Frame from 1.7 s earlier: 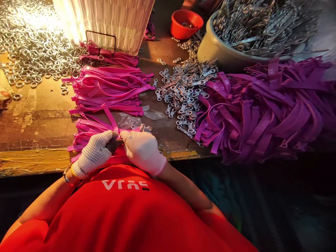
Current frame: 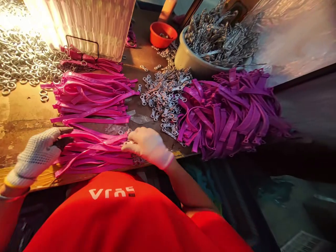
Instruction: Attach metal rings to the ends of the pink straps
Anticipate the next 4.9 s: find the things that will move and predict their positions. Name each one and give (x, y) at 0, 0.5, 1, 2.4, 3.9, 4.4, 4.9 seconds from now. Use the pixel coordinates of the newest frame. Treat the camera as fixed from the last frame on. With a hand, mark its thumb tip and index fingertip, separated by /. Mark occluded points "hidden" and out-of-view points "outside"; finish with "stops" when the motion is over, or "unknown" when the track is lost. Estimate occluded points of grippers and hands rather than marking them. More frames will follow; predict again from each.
pink strap: hidden hidden hidden (94, 120) (90, 128) (97, 138) hidden
metal ring clasp: hidden hidden (109, 147) (136, 133) (105, 152) (131, 139) hidden
right hand: (123, 141)/(132, 138) (148, 100)/(146, 101) (111, 147)/(103, 140) (142, 135)/(136, 129) (107, 157)/(112, 151) (128, 126)/(134, 126) (141, 102)/(140, 102)

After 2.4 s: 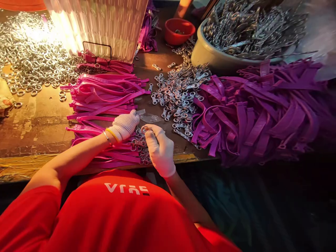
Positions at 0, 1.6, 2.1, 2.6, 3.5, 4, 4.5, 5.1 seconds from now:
pink strap: (105, 118) (100, 124) (106, 134) hidden hidden hidden hidden hidden
metal ring clasp: (144, 130) (113, 148) (140, 138) hidden hidden hidden hidden hidden
metal ring clasp: hidden hidden hidden (152, 98) (150, 103) (148, 106) (140, 109) (122, 138)
left hand: (138, 119)/(137, 118) (112, 153)/(111, 156) (85, 132)/(88, 129) (111, 138)/(114, 130) (114, 141)/(108, 152) (127, 122)/(125, 123) (129, 118)/(126, 108) (122, 136)/(116, 146)
right hand: (149, 133)/(144, 127) (115, 153)/(120, 147) (137, 124)/(143, 124) (152, 101)/(151, 100) (116, 147)/(115, 148) (147, 105)/(143, 109) (141, 110)/(136, 113) (124, 140)/(120, 136)

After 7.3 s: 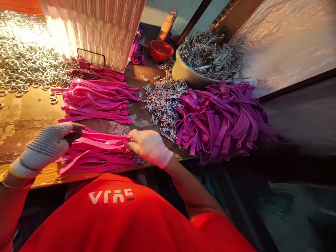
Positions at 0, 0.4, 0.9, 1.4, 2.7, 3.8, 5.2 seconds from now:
pink strap: hidden hidden hidden hidden (66, 126) (103, 134) hidden
metal ring clasp: hidden hidden (141, 125) hidden (71, 121) (104, 147) hidden
left hand: (81, 137)/(86, 132) (93, 124)/(104, 127) (101, 136)/(102, 136) unknown
right hand: (125, 144)/(133, 140) (159, 107)/(160, 106) (142, 118)/(137, 115) (93, 145)/(84, 139) (70, 123)/(69, 125) (106, 145)/(104, 141) (151, 106)/(152, 106)

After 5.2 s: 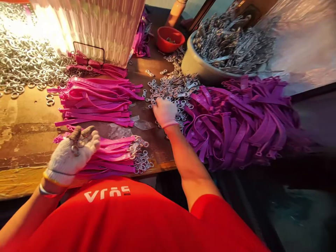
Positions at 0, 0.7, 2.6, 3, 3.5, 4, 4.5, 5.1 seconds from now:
pink strap: hidden hidden (78, 126) (73, 153) (96, 154) (106, 140) (103, 143) (99, 137)
metal ring clasp: hidden (150, 116) hidden (81, 156) (93, 155) (104, 155) (104, 152) (105, 161)
left hand: (82, 128)/(91, 128) (99, 149)/(97, 151) unknown
right hand: (156, 106)/(157, 105) (152, 117)/(151, 115) (88, 131)/(91, 130) (81, 155)/(79, 157) (101, 152)/(100, 149) (107, 154)/(105, 149) (107, 153)/(103, 144) (106, 166)/(112, 158)

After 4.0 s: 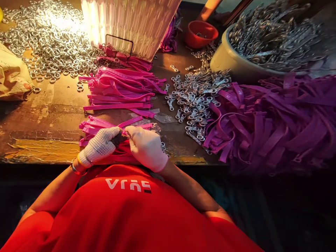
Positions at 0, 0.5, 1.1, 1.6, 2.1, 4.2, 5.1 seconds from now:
pink strap: (130, 122) (128, 124) (124, 119) (124, 126) hidden hidden hidden
pink strap: hidden hidden hidden hidden hidden (118, 138) (119, 115)
metal ring clasp: hidden hidden hidden hidden (161, 110) (149, 130) (130, 133)
left hand: (123, 135)/(120, 142) (127, 137)/(125, 141) (123, 142)/(123, 145) (104, 122)/(108, 123) (115, 126)/(113, 116) (88, 87)/(89, 86) (129, 137)/(125, 144)
right hand: (129, 134)/(126, 131) (131, 133)/(126, 126) (126, 146)/(131, 141) (163, 112)/(165, 115) (160, 111)/(157, 109) (150, 129)/(145, 122) (133, 136)/(129, 129)

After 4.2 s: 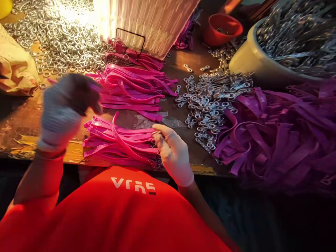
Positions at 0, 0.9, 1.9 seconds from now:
pink strap: (122, 142) (125, 117) (128, 130)
metal ring clasp: (156, 136) (135, 137) hidden
left hand: (93, 90)/(94, 87) (133, 142)/(129, 148) (111, 140)/(125, 137)
right hand: (157, 136)/(152, 128) (138, 140)/(134, 132) (141, 155)/(155, 137)

